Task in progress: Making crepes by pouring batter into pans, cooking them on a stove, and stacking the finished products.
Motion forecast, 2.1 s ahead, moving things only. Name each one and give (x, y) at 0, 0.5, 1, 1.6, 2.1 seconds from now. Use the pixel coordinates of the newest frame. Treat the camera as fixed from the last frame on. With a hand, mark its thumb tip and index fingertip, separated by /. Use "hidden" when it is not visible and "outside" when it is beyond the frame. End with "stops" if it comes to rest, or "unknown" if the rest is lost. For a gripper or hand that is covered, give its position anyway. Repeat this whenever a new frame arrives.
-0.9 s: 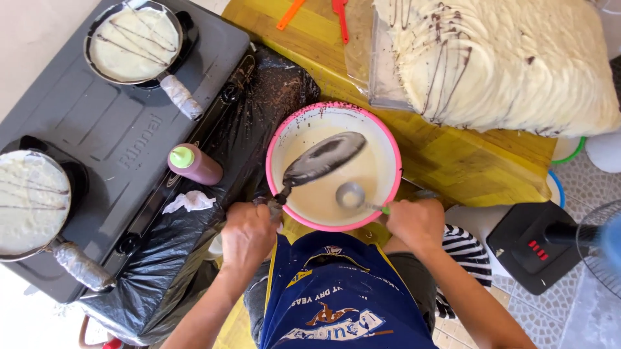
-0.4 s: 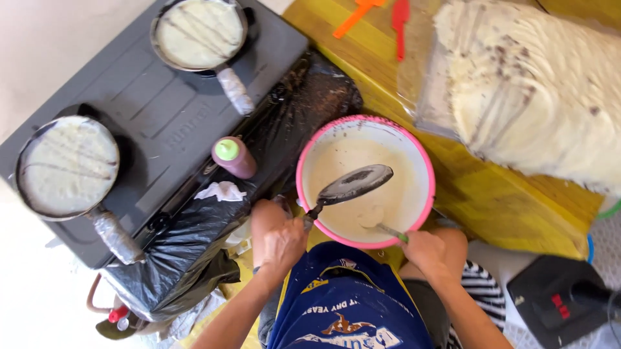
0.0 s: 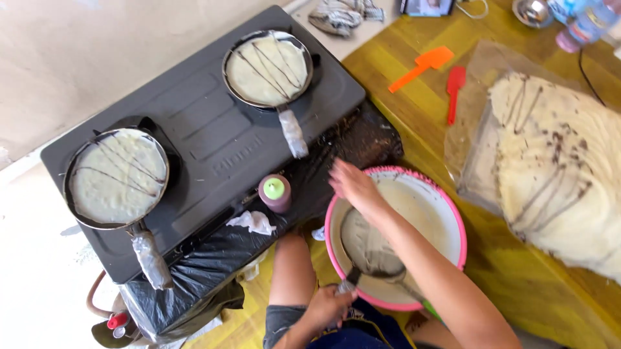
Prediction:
small frying pan with wrapped handle: (371, 244) (297, 83) (275, 65) (280, 68) (280, 68)
small frying pan with wrapped handle: (267, 70) (335, 22) (477, 155) (547, 99) (468, 86)
crepe with chocolate stripes: (267, 71) (335, 19) (485, 154) (536, 132) (582, 112)
left hand: (357, 292)/(346, 305) (314, 143)/(318, 157) (290, 114)/(299, 128) (336, 231)/(363, 248) (410, 243)/(394, 216)
right hand: (335, 168)/(337, 158) (362, 102)/(346, 105) (503, 230)/(501, 248) (564, 170)/(581, 142) (491, 183)/(457, 189)

